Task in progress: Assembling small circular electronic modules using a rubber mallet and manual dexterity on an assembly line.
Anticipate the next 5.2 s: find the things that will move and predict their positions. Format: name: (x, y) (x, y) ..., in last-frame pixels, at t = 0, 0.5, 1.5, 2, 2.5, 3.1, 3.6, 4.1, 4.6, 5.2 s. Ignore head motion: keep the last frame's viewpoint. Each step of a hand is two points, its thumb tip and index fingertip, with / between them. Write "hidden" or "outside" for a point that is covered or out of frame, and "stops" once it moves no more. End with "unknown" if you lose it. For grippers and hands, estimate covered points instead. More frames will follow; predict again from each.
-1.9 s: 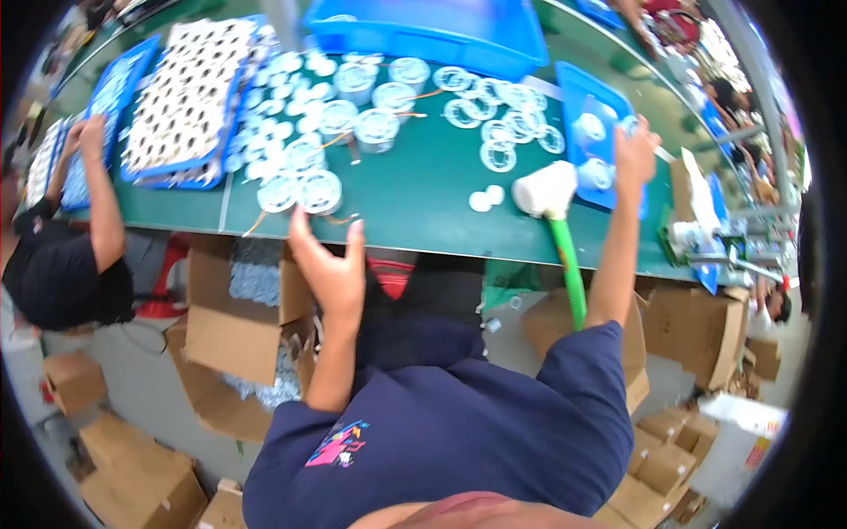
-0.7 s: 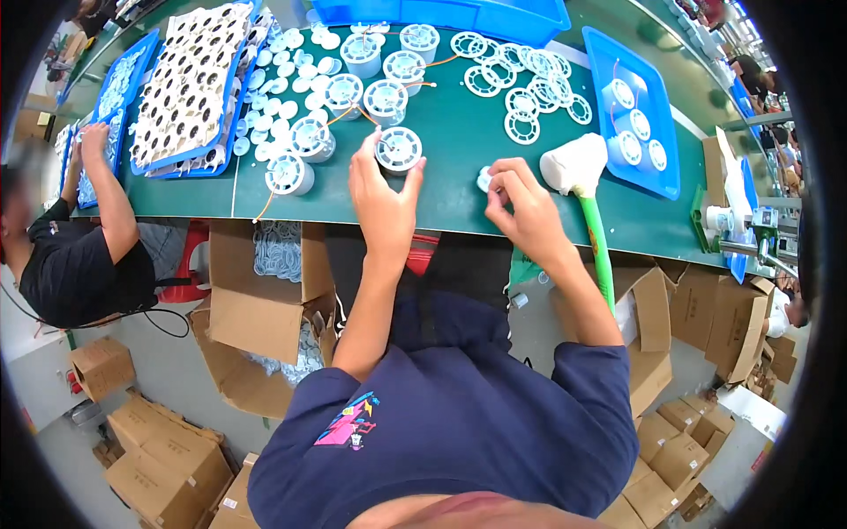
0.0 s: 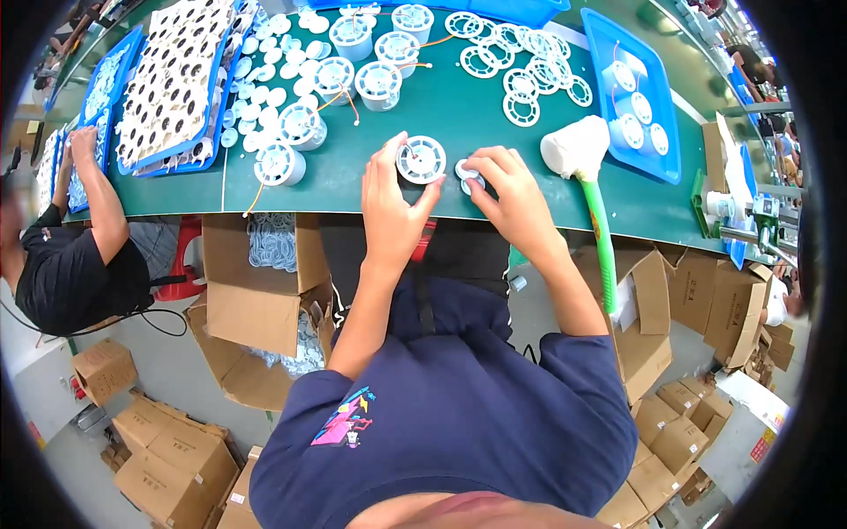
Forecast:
white-headed mallet with green handle: (588, 180) (588, 180) (588, 180) (588, 180) (568, 158) (485, 126) (528, 182) (481, 167) (514, 112) (536, 144)
white cylindrical module with wire: (421, 161) (419, 162) (420, 164) (417, 165) (416, 165) (425, 166) (419, 163) (402, 178) (415, 166) (517, 143)
small white disc: (466, 169) (430, 157) (429, 160) (426, 159) (425, 161) (432, 161) (430, 158) (430, 159) (430, 159) hidden
white slotted plastic ring: hidden hidden (430, 160) (427, 159) (429, 161) (435, 162) (434, 157) (435, 157) (436, 158) (521, 143)
left hand: (437, 180)/(403, 137) (436, 180)/(401, 138) (445, 185)/(405, 134) (441, 186)/(405, 134) (449, 191)/(403, 134) (447, 184)/(411, 141) (446, 184)/(405, 136) (451, 185)/(387, 129) (451, 183)/(412, 141) (502, 173)/(490, 122)
right hand: (470, 187)/(469, 166) (459, 154)/(462, 138) (445, 185)/(427, 136) (450, 183)/(422, 139) (543, 163)/(554, 123) (502, 135)/(511, 141) (534, 213)/(532, 185) (469, 195)/(472, 146) (505, 135)/(514, 112) (502, 156)/(516, 100)

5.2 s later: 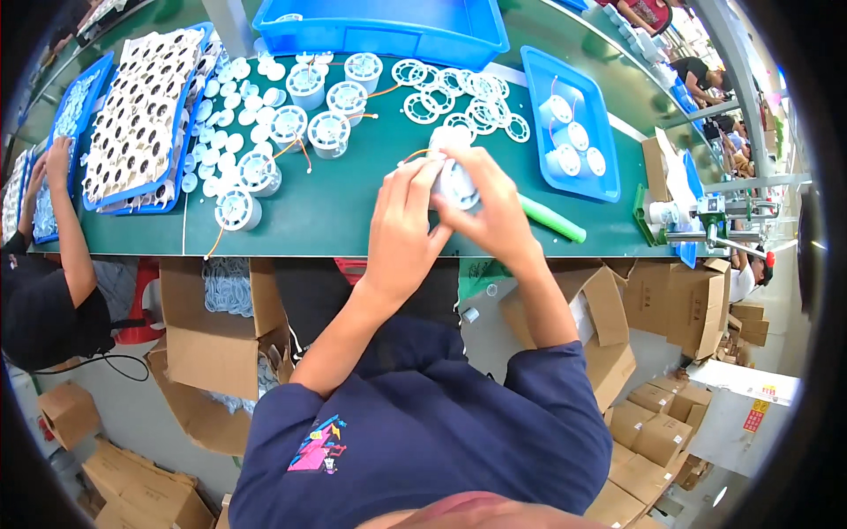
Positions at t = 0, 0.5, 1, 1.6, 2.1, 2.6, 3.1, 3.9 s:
white cylindrical module with wire: (455, 185) (581, 131) stops
white cylindrical module with wire: (328, 134) (328, 134) (362, 164) (372, 188) (375, 200) (376, 202) stops
small white disc: (418, 226) (418, 226) (419, 226) (418, 223) (411, 216) (381, 195) (379, 198) (377, 202)
white slotted plastic ring: (421, 108) (421, 108) (421, 108) (421, 108) (421, 108) (421, 108) (421, 108) (387, 142)
left hand: (444, 212)/(431, 167) (359, 159)/(307, 128) (388, 182)/(337, 137) (381, 221)/(373, 182) (383, 221)/(375, 173) (387, 220)/(377, 175) (396, 222)/(378, 174) (401, 224)/(371, 182)
right hand: (443, 197)/(455, 144) (554, 141)/(570, 122) (423, 244)/(425, 218) (421, 229)/(419, 216) (413, 222)/(410, 204) (381, 195)/(379, 178) (427, 138)/(430, 124) (401, 132)/(411, 135)

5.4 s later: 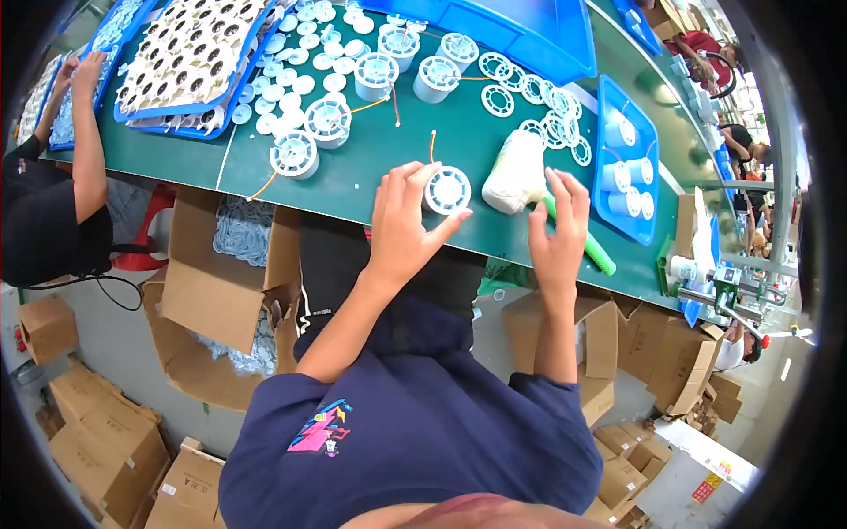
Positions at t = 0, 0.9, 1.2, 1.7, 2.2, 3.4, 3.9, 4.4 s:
white-headed mallet with green handle: (535, 190) (528, 217) (493, 249) (506, 145) (513, 160) (522, 176) stops
white cylindrical module with wire: (445, 192) (451, 189) (454, 187) (457, 185) (440, 178) (622, 160) stops
white cylindrical module with wire: (328, 123) (328, 123) (328, 123) (328, 123) (328, 123) (393, 126) (408, 151) (405, 158)
small white disc: hidden (534, 144) (534, 144) hidden hidden (534, 145) (436, 204) (413, 153)
left hand: (465, 215)/(436, 166) (456, 215)/(427, 160) (444, 207)/(408, 153) (460, 212)/(427, 167) (447, 207)/(421, 167) (401, 151)/(361, 102) (410, 172)/(406, 130) (413, 178)/(404, 127)
right hand: (529, 208)/(543, 174) (537, 242)/(538, 231) (498, 265)/(502, 217) (510, 174)/(515, 158) (476, 198)/(495, 154) (535, 154)/(534, 143) (443, 211)/(442, 193) (422, 158)/(419, 147)

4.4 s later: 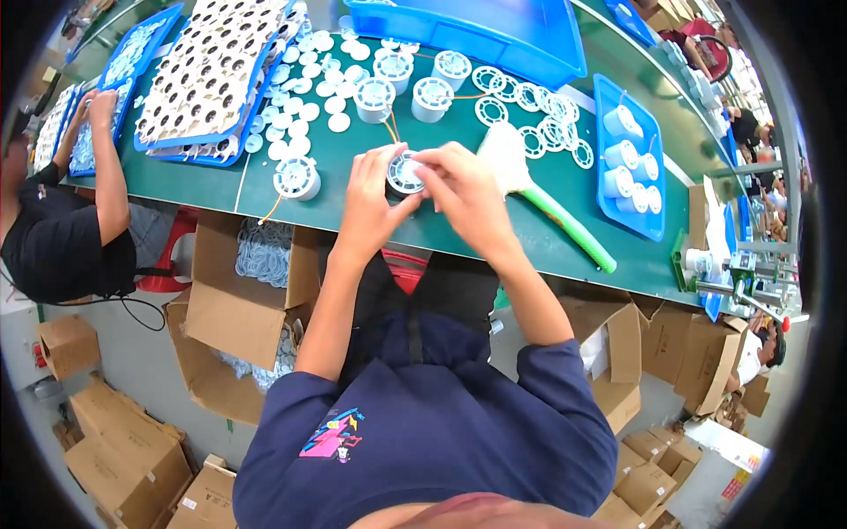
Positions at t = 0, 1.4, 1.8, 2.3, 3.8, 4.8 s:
white-headed mallet with green handle: (523, 183) (523, 183) (523, 183) (523, 183) (523, 183) (516, 221)
small white disc: (412, 169) (414, 186) (415, 187) (419, 183) (416, 188) (424, 185)
white slotted plastic ring: (531, 142) (423, 179) (411, 188) stops
left hand: (416, 194)/(402, 146) (424, 212)/(410, 167) (425, 211)/(411, 169) (420, 213)/(411, 168) (430, 216)/(407, 162) (430, 212)/(398, 153)
right hand: (420, 173)/(417, 164) (448, 203)/(438, 178) (441, 216)/(432, 198) (424, 211)/(435, 176) (523, 198)/(533, 165) (518, 250)/(517, 237)

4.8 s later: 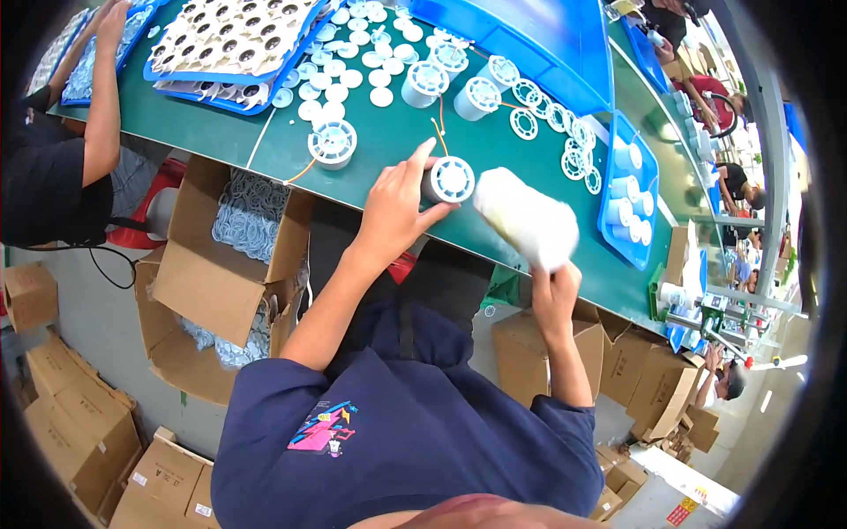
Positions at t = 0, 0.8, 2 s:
white-headed mallet with green handle: (532, 230) (489, 149) (553, 192)
white cylindrical module with wire: (449, 181) (454, 181) (588, 172)
left hand: (451, 206)/(435, 141) (451, 205)/(421, 136) (354, 198)/(320, 163)
right hand: (530, 258)/(531, 245) (497, 183)/(505, 161) (568, 179)/(598, 159)

